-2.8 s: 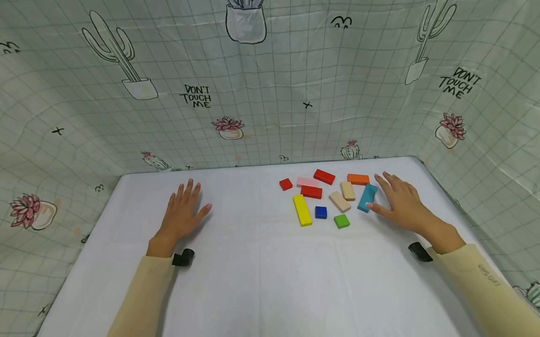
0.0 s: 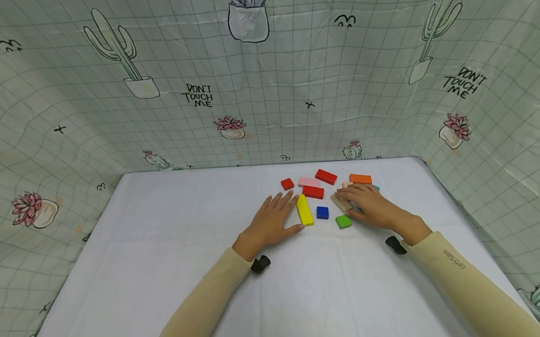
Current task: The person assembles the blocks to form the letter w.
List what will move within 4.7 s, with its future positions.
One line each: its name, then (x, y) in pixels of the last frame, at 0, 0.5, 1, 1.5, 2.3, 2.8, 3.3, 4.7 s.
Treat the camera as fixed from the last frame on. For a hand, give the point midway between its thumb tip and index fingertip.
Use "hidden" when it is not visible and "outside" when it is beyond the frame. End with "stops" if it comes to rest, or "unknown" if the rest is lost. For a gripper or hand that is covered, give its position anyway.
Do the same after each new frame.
long yellow block: (305, 211) (305, 211) (305, 211) (305, 210) (297, 213) (275, 214) (254, 215) (232, 224)
left hand: (302, 210) (306, 211) (306, 212) (307, 212) (300, 214) (278, 215) (257, 216) (235, 225)

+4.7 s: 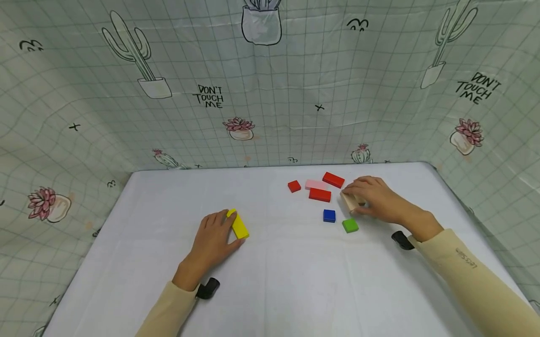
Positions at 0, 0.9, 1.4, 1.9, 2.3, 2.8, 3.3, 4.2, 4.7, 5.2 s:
natural wood block: (349, 202) (337, 203) (311, 205) (277, 203) (258, 201) (245, 197) (234, 196) (228, 200) stops
right hand: (349, 202) (338, 204) (311, 204) (278, 204) (259, 201) (247, 197) (236, 194) (228, 198) stops

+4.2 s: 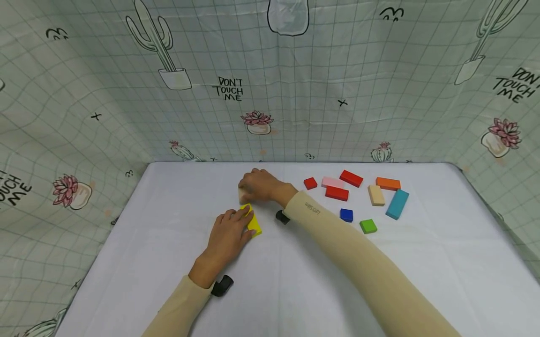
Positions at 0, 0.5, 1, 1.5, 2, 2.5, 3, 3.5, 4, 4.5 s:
left hand: (256, 223) (256, 222) (256, 222) (256, 223) (257, 222) (254, 214) stops
right hand: (243, 193) (245, 192) (245, 193) (244, 195) (247, 193) (272, 191) (310, 200) (341, 213) stops

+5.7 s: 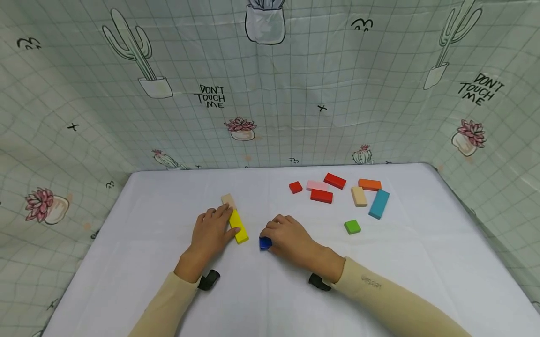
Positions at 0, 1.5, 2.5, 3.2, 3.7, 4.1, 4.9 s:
small blue square block: (265, 243) (254, 244) stops
red rectangular block: (321, 196) (321, 196) hidden (322, 198) (321, 197) (321, 199) (317, 207)
right hand: (267, 242) (256, 242) (309, 204) (324, 198) (322, 196) (322, 199) (317, 206)

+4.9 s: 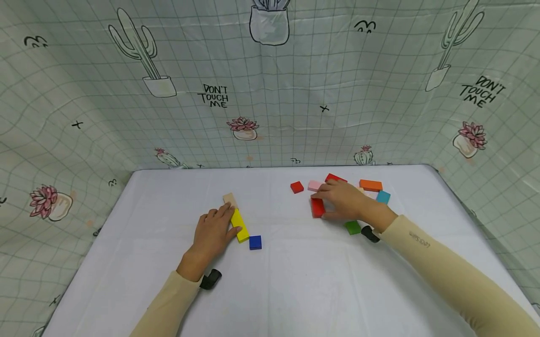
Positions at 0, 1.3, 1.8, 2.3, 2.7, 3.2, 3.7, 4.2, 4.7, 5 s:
red rectangular block: (318, 207) (277, 224) (272, 226) stops
right hand: (319, 206) (279, 223) (275, 226) (272, 227) (271, 229) (276, 223) (314, 200) (338, 184) stops

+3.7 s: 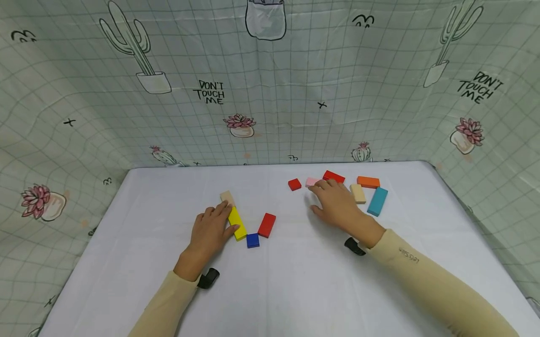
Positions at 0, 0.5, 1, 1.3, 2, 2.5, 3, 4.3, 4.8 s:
red rectangular block: (334, 177) (334, 177) (334, 177) (334, 178) (333, 179) (335, 181) (336, 182) (289, 202) (285, 204)
right hand: (312, 197) (336, 182) (337, 179) (336, 178) (334, 178) (333, 183) (335, 182) (288, 204) (285, 205)

